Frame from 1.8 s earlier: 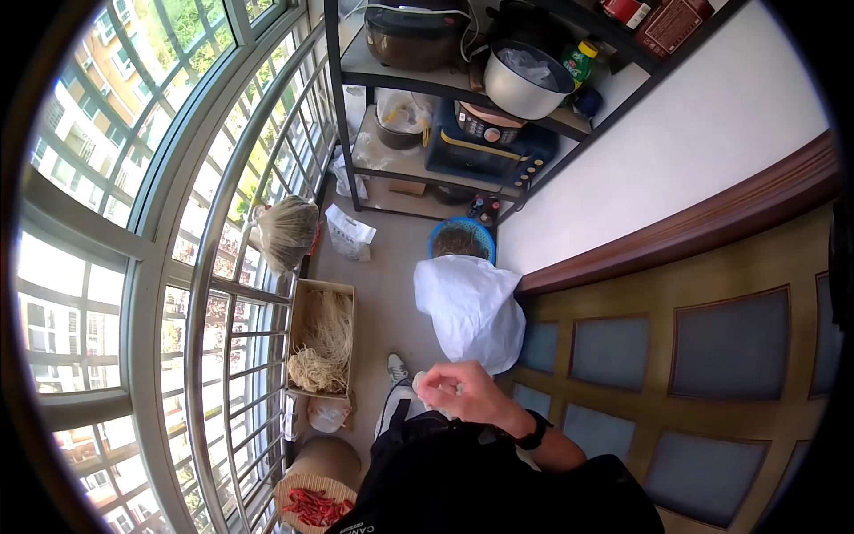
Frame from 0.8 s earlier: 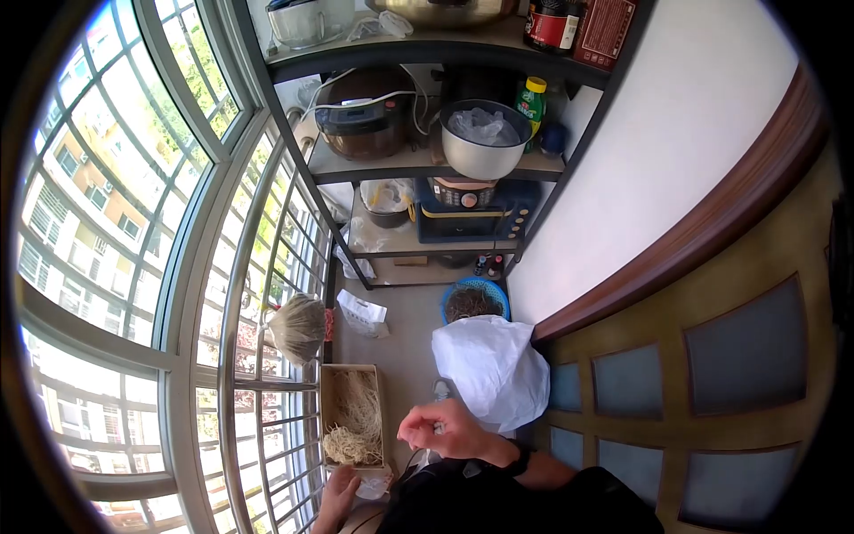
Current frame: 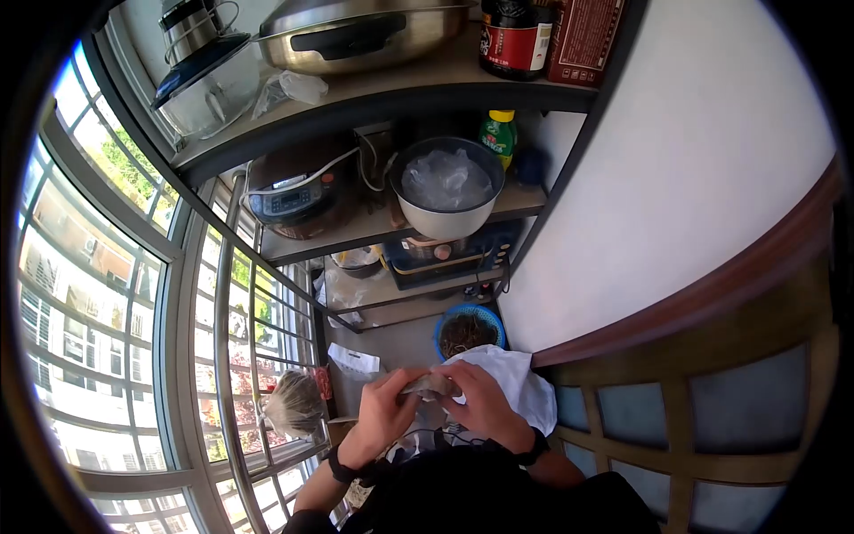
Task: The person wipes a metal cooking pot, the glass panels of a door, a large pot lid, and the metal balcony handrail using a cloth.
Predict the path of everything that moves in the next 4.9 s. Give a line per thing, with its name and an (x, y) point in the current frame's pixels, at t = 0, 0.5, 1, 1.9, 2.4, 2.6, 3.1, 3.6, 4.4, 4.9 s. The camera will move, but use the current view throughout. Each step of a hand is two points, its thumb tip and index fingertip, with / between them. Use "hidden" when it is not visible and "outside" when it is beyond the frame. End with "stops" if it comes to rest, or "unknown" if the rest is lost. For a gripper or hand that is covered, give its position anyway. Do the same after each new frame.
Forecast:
striped beige cloth: (427, 387) (470, 320) (505, 360) (449, 270) (438, 233) (447, 227) (439, 238) (435, 245) (471, 232) (447, 244)
left hand: (413, 394)/(424, 371) (424, 336)/(438, 314) (492, 404)/(515, 392) (400, 262)/(404, 265) (418, 240)/(418, 218) (423, 237)/(419, 215) (408, 260)/(408, 233) (391, 283)/(398, 259) (448, 269)/(453, 246) (406, 266)/(396, 231)
right hand: (440, 398)/(438, 371) (482, 325)/(500, 318) (464, 361)/(480, 342) (420, 256)/(440, 237) (427, 227)/(452, 217) (447, 220)/(473, 212) (445, 226)/(469, 217) (444, 233)/(466, 227) (476, 222)/(493, 213) (441, 235)/(460, 231)

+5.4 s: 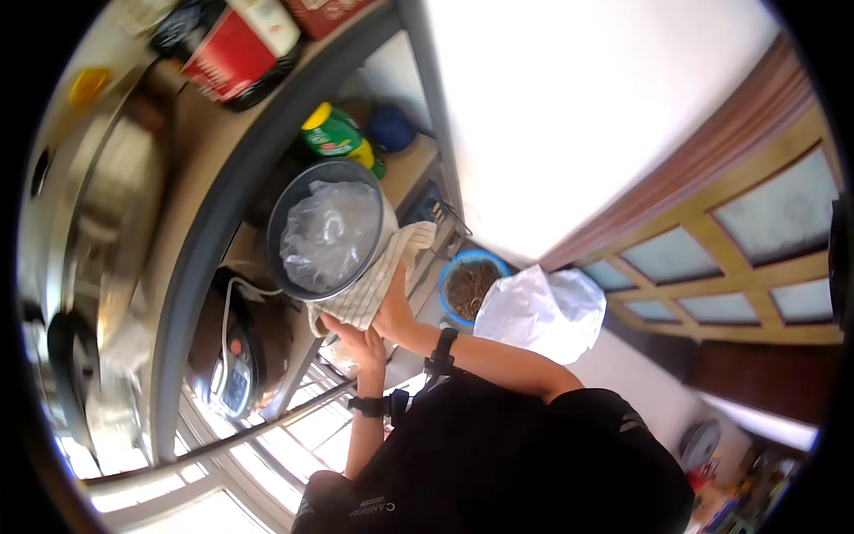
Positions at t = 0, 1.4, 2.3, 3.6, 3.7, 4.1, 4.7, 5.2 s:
striped beige cloth: (370, 283) (352, 324) (313, 334) (307, 347) (303, 351) (311, 318) (332, 355) (424, 387)
left hand: (368, 314)/(321, 306) (383, 321)/(354, 312) (318, 338)/(307, 329) (316, 318)/(313, 303) (316, 317)/(313, 302) (288, 306)/(299, 287) (342, 370)/(313, 355) (428, 394)/(414, 383)
right hand: (347, 298)/(385, 250) (371, 336)/(342, 308) (309, 349)/(290, 309) (312, 364)/(290, 348) (311, 371)/(291, 359) (317, 337)/(306, 321) (371, 367)/(362, 359) (438, 385)/(422, 370)

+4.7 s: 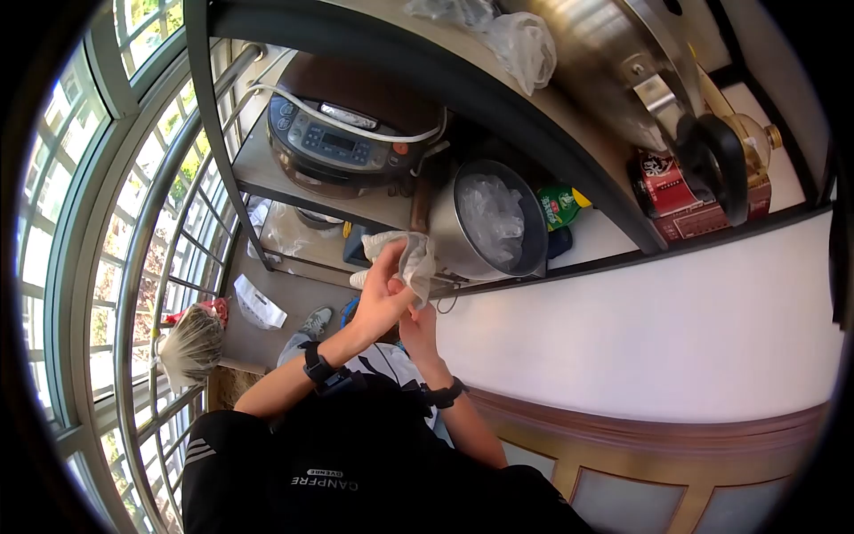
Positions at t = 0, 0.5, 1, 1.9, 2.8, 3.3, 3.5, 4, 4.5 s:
striped beige cloth: (404, 260) (400, 359) (475, 399) (512, 305) (489, 280) (473, 300) (474, 335) (492, 474) (481, 502)
left hand: (417, 284)/(412, 245) (397, 366)/(400, 348) (444, 386)/(439, 377) (479, 316)/(472, 300) (453, 288)/(458, 268) (437, 298)/(450, 285) (446, 322)/(465, 314) (486, 440)/(504, 444) (478, 481)/(491, 477)
right hand: (394, 301)/(395, 288) (405, 369)/(416, 349) (483, 419)/(493, 414) (484, 294)/(514, 289) (462, 265)/(476, 259) (446, 281)/(453, 279) (471, 319)/(473, 324) (480, 479)/(495, 465) (460, 529)/(463, 514)

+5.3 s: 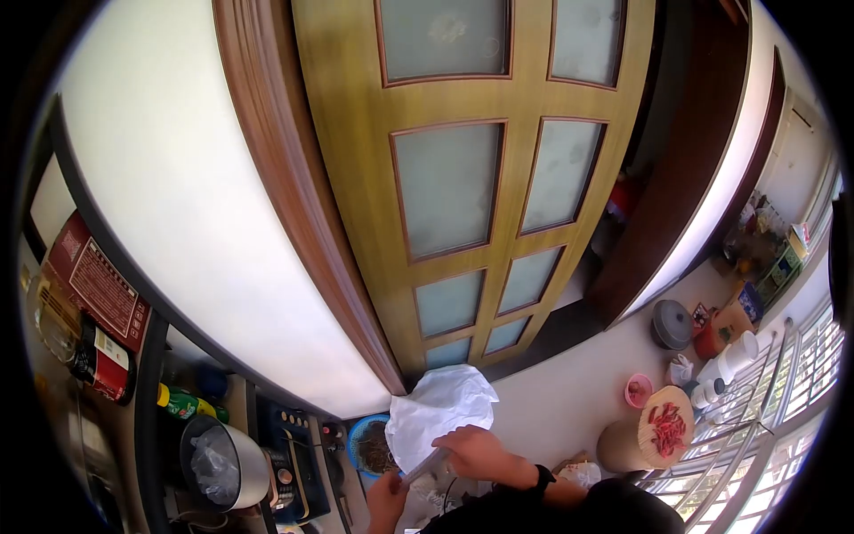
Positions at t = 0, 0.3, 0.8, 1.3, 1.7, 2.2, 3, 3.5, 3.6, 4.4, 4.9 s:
striped beige cloth: (426, 466) (460, 431) (537, 280) (533, 160) (514, 164) (497, 205) (502, 244) (492, 173) (489, 170) (419, 182) (441, 246)
left hand: (408, 485)/(399, 482) (407, 461)/(403, 454) (475, 297)/(475, 295) (496, 166)/(489, 153) (504, 171)/(498, 162) (503, 216)/(493, 203) (505, 254)/(494, 244) (493, 188)/(480, 165) (485, 187)/(476, 158) (430, 207)/(418, 193) (448, 252)/(436, 244)
right hand: (452, 455)/(437, 444) (514, 405)/(501, 395) (582, 256)/(574, 247) (558, 152)/(566, 126) (523, 166)/(543, 137) (509, 209)/(536, 180) (506, 257)/(520, 231) (515, 198)/(517, 165) (505, 190)/(511, 156) (435, 191)/(437, 155) (453, 264)/(450, 230)

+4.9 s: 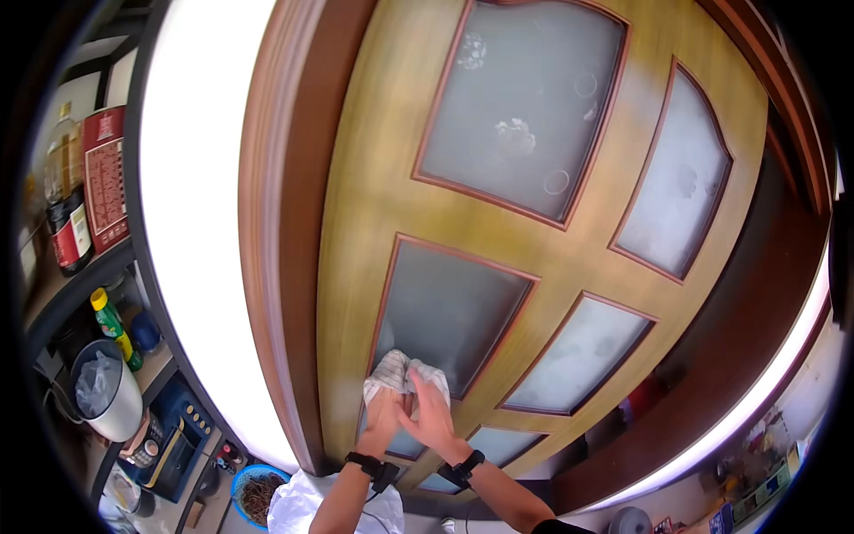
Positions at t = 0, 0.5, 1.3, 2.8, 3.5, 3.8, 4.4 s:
striped beige cloth: (404, 378) (416, 318) (401, 348) (586, 363) (570, 414) (542, 407) (575, 352)
left hand: (410, 387)/(403, 372) (442, 321)/(433, 288) (419, 362)/(413, 332) (588, 378)/(585, 363) (553, 426)/(546, 415) (550, 417)/(545, 406) (576, 370)/(581, 350)
right hand: (403, 403)/(419, 368) (443, 320)/(447, 281) (414, 359)/(416, 323) (607, 371)/(619, 348) (576, 408)/(587, 389) (557, 409)/(563, 388) (586, 361)/(607, 322)

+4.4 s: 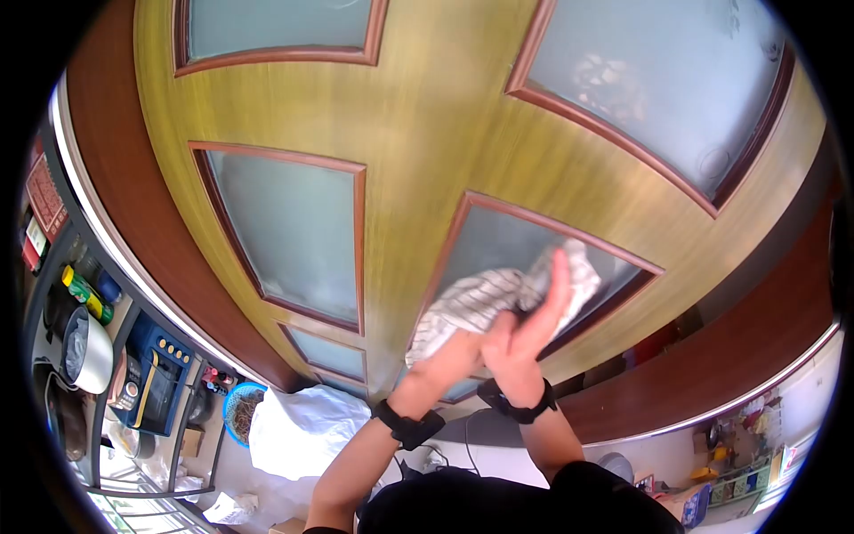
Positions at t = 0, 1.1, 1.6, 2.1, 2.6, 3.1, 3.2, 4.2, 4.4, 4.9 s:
striped beige cloth: (500, 299) (495, 331) (462, 364) (450, 331) (435, 369) (474, 375) (488, 376) (542, 349) (542, 301) (495, 271)
left hand: (507, 324)/(521, 293) (508, 351)/(510, 326) (462, 378)/(469, 353) (450, 373)/(444, 353) (432, 402)/(427, 393) (473, 409)/(468, 401) (479, 410)/(479, 392) (542, 370)/(543, 336) (550, 331)/(555, 293) (547, 315)/(555, 283)
right hand: (516, 319)/(557, 260) (506, 338)/(568, 318) (462, 370)/(509, 350) (432, 340)/(442, 299) (424, 374)/(417, 347) (493, 377)/(499, 358) (500, 384)/(507, 366) (574, 399)/(596, 358) (543, 356)/(602, 298) (464, 314)/(520, 250)

